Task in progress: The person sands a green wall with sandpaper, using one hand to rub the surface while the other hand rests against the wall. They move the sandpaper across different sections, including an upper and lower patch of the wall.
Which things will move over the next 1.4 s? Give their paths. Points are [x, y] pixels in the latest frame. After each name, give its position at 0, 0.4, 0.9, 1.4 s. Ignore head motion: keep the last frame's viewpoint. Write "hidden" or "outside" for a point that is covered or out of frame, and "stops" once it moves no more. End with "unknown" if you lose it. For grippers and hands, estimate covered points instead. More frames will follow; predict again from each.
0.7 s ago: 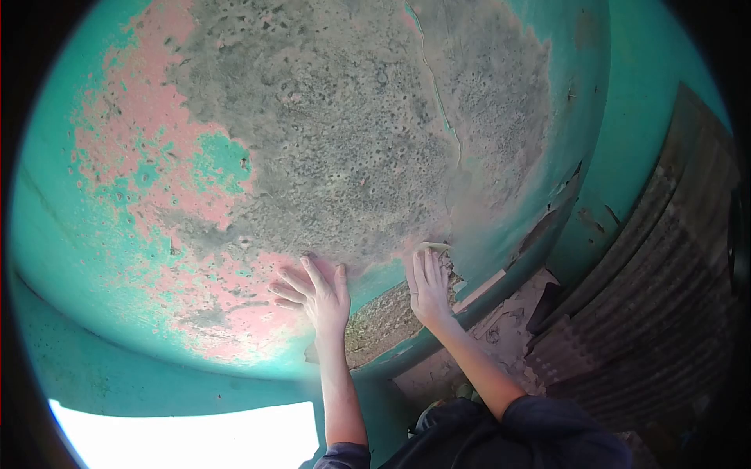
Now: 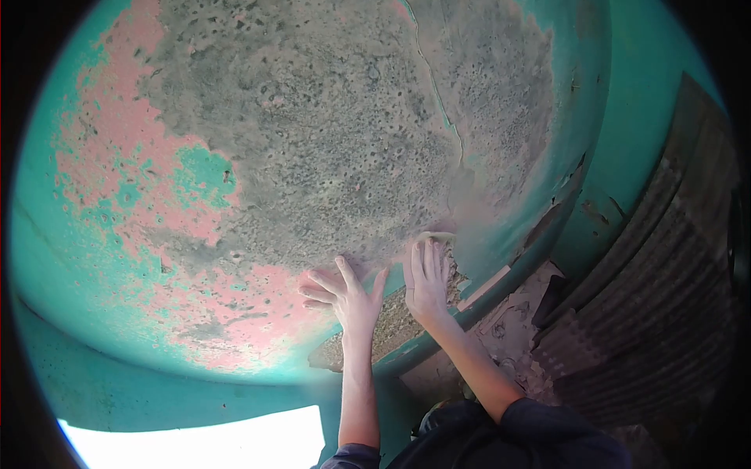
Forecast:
folded piece of sandpaper: [437, 238] [436, 239] [434, 240] [435, 211]

